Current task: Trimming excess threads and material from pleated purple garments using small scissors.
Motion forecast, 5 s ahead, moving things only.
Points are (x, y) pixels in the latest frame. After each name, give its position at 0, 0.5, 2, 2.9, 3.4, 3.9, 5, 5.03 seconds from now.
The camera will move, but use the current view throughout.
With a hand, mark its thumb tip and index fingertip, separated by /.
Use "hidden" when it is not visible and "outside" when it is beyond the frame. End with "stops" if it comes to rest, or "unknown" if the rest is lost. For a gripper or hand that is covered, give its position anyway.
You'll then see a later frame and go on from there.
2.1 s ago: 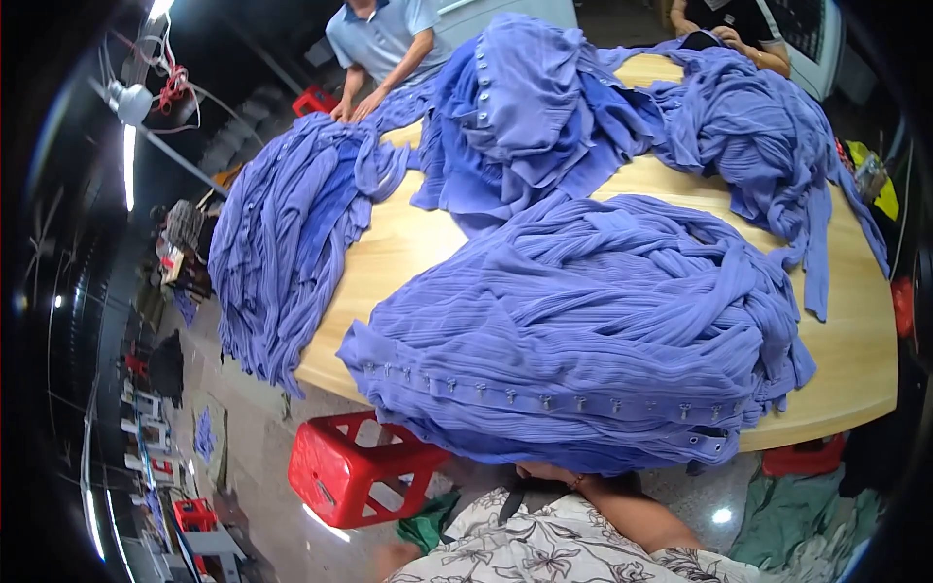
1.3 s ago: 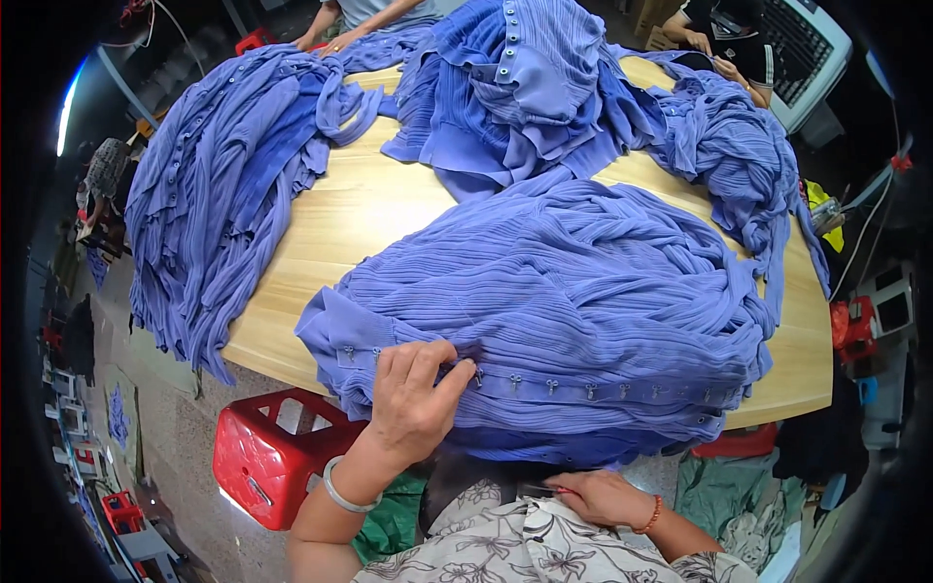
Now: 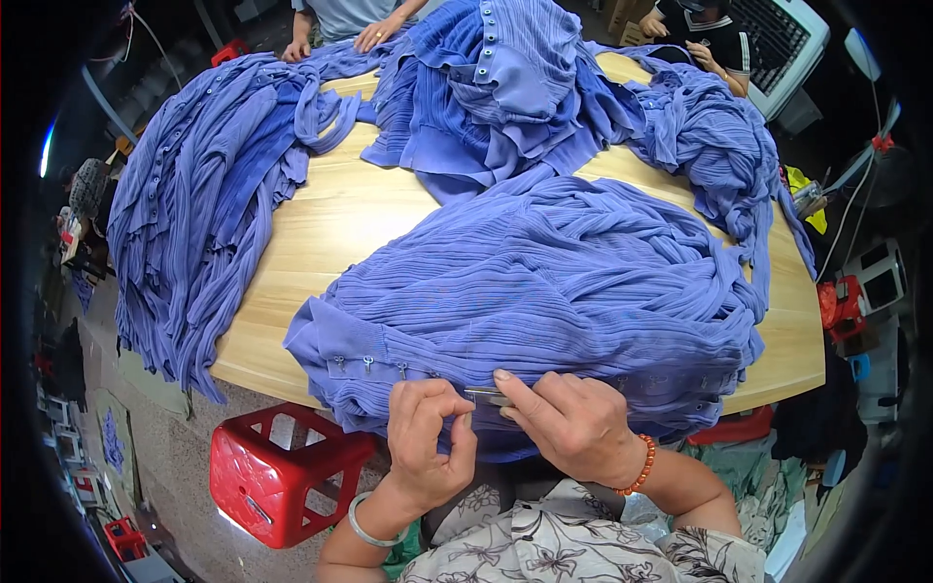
red-handled thread snips: (499, 396) (584, 378) (615, 369) (613, 383) (566, 402) (573, 386) (634, 405) (628, 403)
purple pleated garment with hooks: (522, 318) (530, 319) (579, 320) (575, 325) (568, 325) (561, 323) (600, 321) (598, 322)
left hand: (456, 420)/(463, 406) (372, 500)/(368, 495) (511, 407)/(521, 403) (520, 406)/(532, 401) (519, 404)/(524, 404) (551, 473)/(572, 467) (555, 394)/(563, 390) (550, 396)/(558, 392)
right hand: (513, 416)/(503, 373) (579, 392)/(591, 344) (606, 388)/(623, 337) (606, 403)/(622, 351) (574, 420)/(578, 375) (580, 405)/(586, 365) (627, 422)/(649, 377) (624, 422)/(644, 377)

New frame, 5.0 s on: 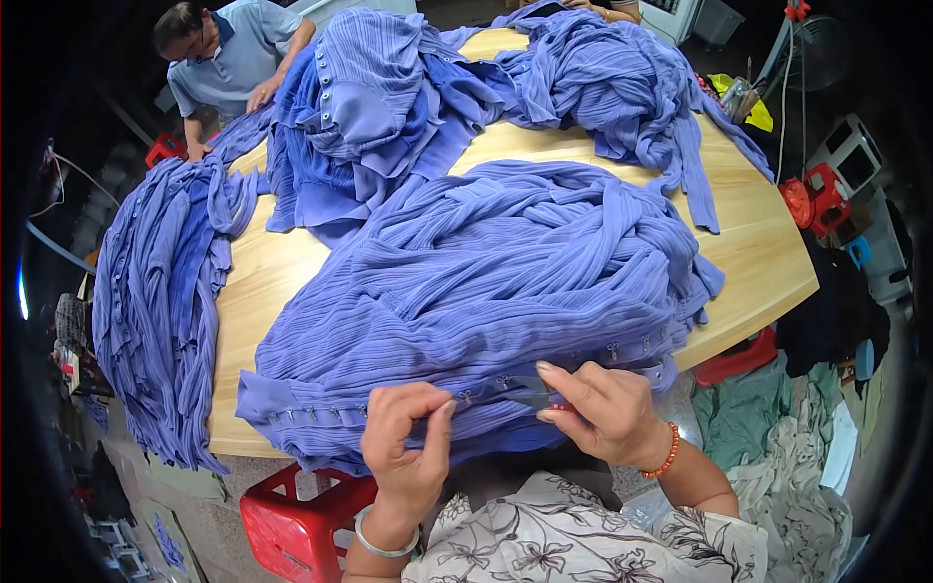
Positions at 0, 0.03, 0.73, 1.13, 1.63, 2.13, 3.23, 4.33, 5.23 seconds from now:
red-handled thread snips: (542, 396) (535, 397) (490, 398) (565, 371) (562, 232) (556, 218) (556, 218) (557, 218) (577, 218)
purple pleated garment with hooks: (466, 324) (465, 325) (457, 329) (457, 329) (491, 299) (486, 293) (494, 295) (486, 298) (500, 292)
left hand: (450, 405)/(448, 401) (445, 408)/(443, 404) (492, 453)/(493, 450) (578, 509)/(576, 480) (465, 350)/(455, 300) (472, 356)/(461, 321) (505, 371)/(497, 360) (467, 404)/(462, 402) (494, 363)/(499, 360)
right hand: (546, 414)/(546, 364) (542, 415)/(540, 366) (511, 413)/(495, 379) (563, 388)/(571, 344) (552, 251)/(563, 211) (548, 230)/(556, 198) (548, 234)/(559, 200) (549, 234)/(560, 199) (572, 240)/(583, 200)

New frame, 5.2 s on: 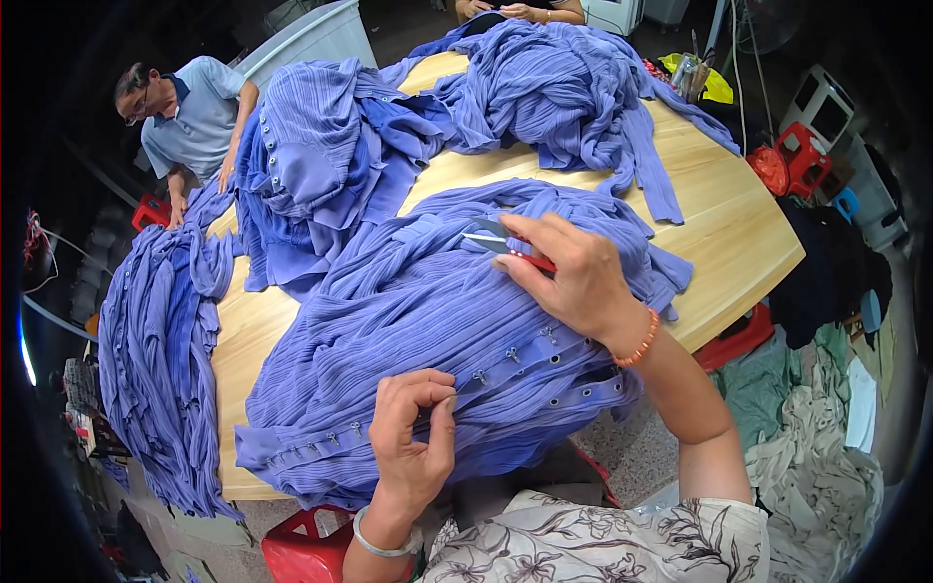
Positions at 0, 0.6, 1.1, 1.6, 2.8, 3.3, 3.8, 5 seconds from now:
red-handled thread snips: (506, 243) (495, 386) (488, 409) (481, 395) (558, 355) (539, 392) (532, 391) (586, 351)
left hand: (445, 397)/(446, 395) (451, 406)/(447, 403) (419, 419)/(415, 418) (508, 473)/(511, 473) (479, 386)/(483, 376) (485, 407)/(484, 402) (483, 403)/(481, 400) (561, 477)/(555, 470)
right hand: (504, 267)/(510, 224) (512, 402)/(498, 363) (503, 423)/(489, 381) (501, 414)/(489, 372) (559, 374)/(563, 324) (553, 410)/(549, 365) (554, 408)/(543, 365) (579, 366)/(584, 319)

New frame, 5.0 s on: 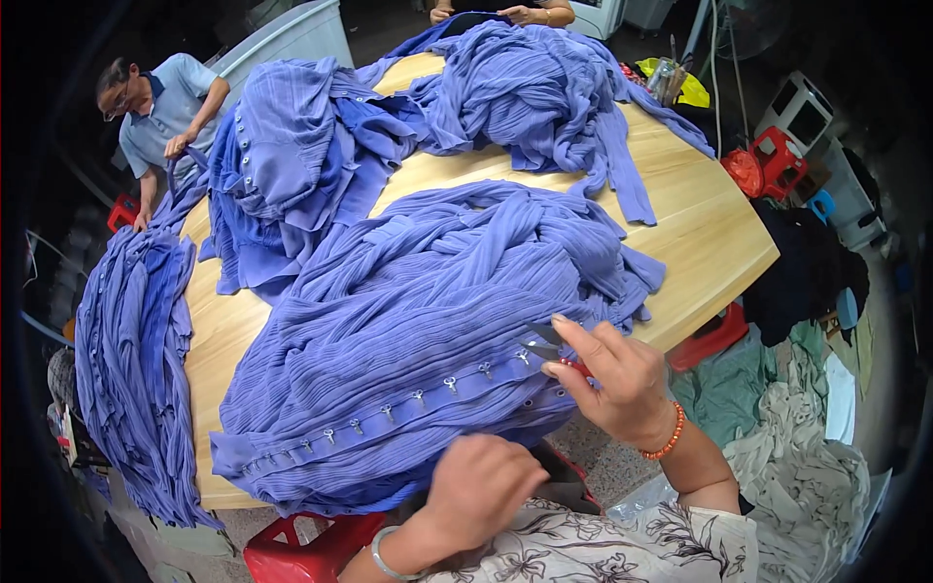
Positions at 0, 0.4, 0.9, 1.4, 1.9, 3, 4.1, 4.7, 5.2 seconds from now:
red-handled thread snips: (561, 351) (553, 324) (577, 315) (593, 326) (567, 371) (591, 347) (605, 346) (604, 347) (611, 349)
purple pleated garment with hooks: (415, 343) (434, 335) (454, 330) (467, 320) (464, 321) (458, 333) (481, 314) (474, 315) (483, 311)
left hand: (540, 477)/(534, 471) (491, 381)/(492, 354) (503, 384)/(497, 365) (515, 353)/(517, 346) (500, 359)/(500, 358) (595, 497)/(586, 482) (527, 347)/(532, 344) (538, 354)/(540, 332) (522, 342)/(529, 338)
right hand: (555, 366)/(559, 319) (550, 340)/(554, 299) (569, 330)/(575, 290) (582, 341)/(593, 299) (567, 388)/(572, 341) (586, 366)/(596, 320) (601, 362)/(615, 322) (599, 367)/(613, 325) (605, 369)/(618, 325)

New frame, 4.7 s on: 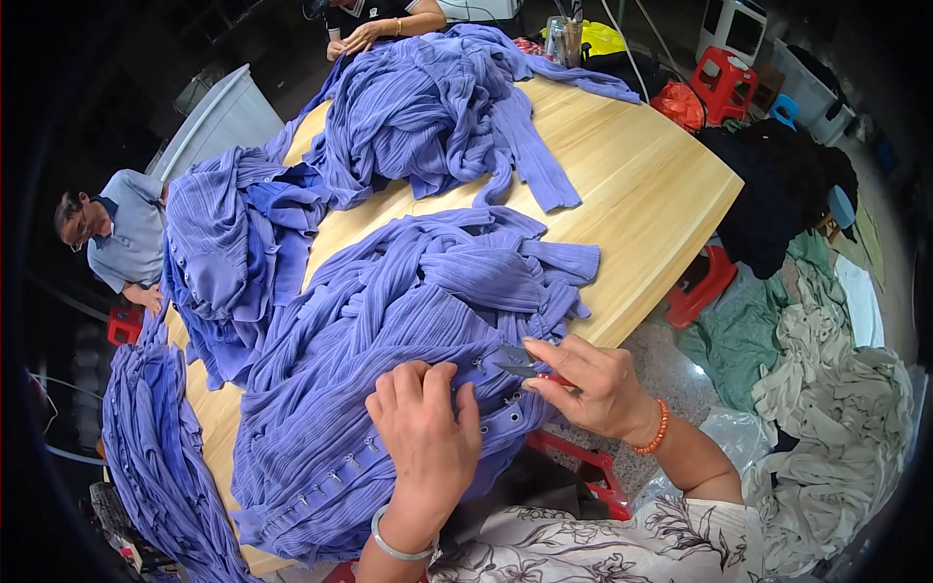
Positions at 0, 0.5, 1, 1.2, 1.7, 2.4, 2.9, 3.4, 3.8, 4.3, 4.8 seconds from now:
red-handled thread snips: (529, 366) (539, 366) (542, 370) (545, 369) (532, 354) (520, 334) (517, 312) stops
left hand: (460, 391)/(450, 371) (437, 385)/(439, 382) (461, 391)/(450, 369) (451, 381)/(450, 370) (429, 395)/(430, 386) (446, 397)/(434, 373) (468, 373)/(458, 357) (454, 372)/(454, 362) (467, 373)/(461, 362) (458, 372)/(460, 365) (453, 377)/(452, 364)
right hand: (532, 387)/(531, 341) (540, 386)/(538, 340) (541, 390)/(540, 343) (545, 390)/(544, 343) (521, 377)/(523, 339) (503, 347)/(508, 342) (504, 336)/(506, 343) stops

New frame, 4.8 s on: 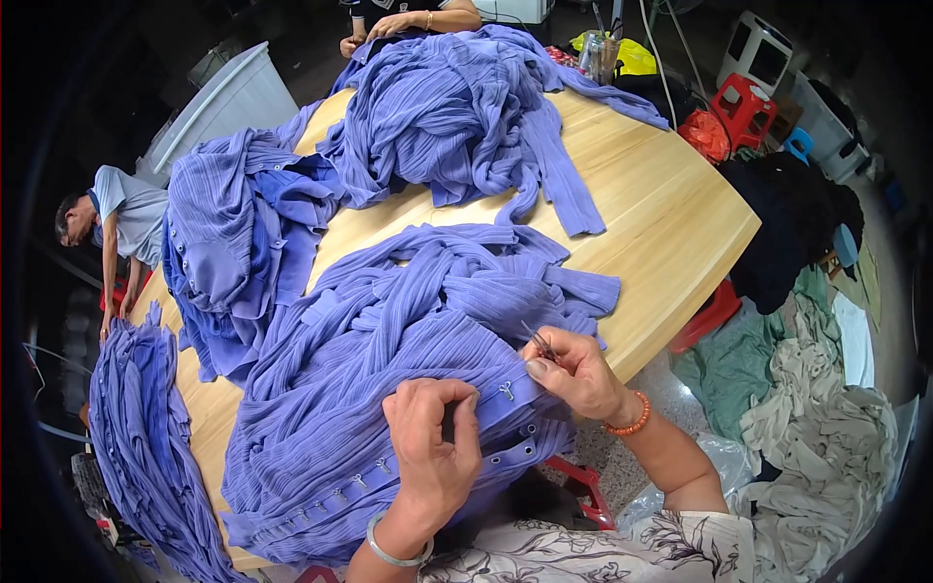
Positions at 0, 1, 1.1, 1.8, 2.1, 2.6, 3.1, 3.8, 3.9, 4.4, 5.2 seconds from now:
red-handled thread snips: (542, 345) (542, 340) (542, 339) (543, 380) (502, 419) (553, 353) (516, 360) (514, 343) (513, 344) (521, 352) (510, 407)
left hand: (467, 404)/(469, 394) (477, 411)/(481, 400) (475, 413)/(480, 404) (446, 414)/(447, 411) (454, 416)/(452, 412) (537, 500)/(529, 488) (459, 407)/(461, 383) (475, 407)/(486, 386) (474, 405)/(486, 385) (473, 413)/(479, 404) (467, 415)/(472, 405)
right hand: (526, 366)/(526, 372) (527, 359)/(523, 369) (525, 359)/(523, 369) (529, 400)/(536, 354) (505, 438)/(498, 395) (526, 378)/(539, 348) (496, 377)/(486, 366) (500, 367)/(490, 365) (501, 368)/(491, 366) (508, 373)/(495, 363) (531, 424)/(522, 384)

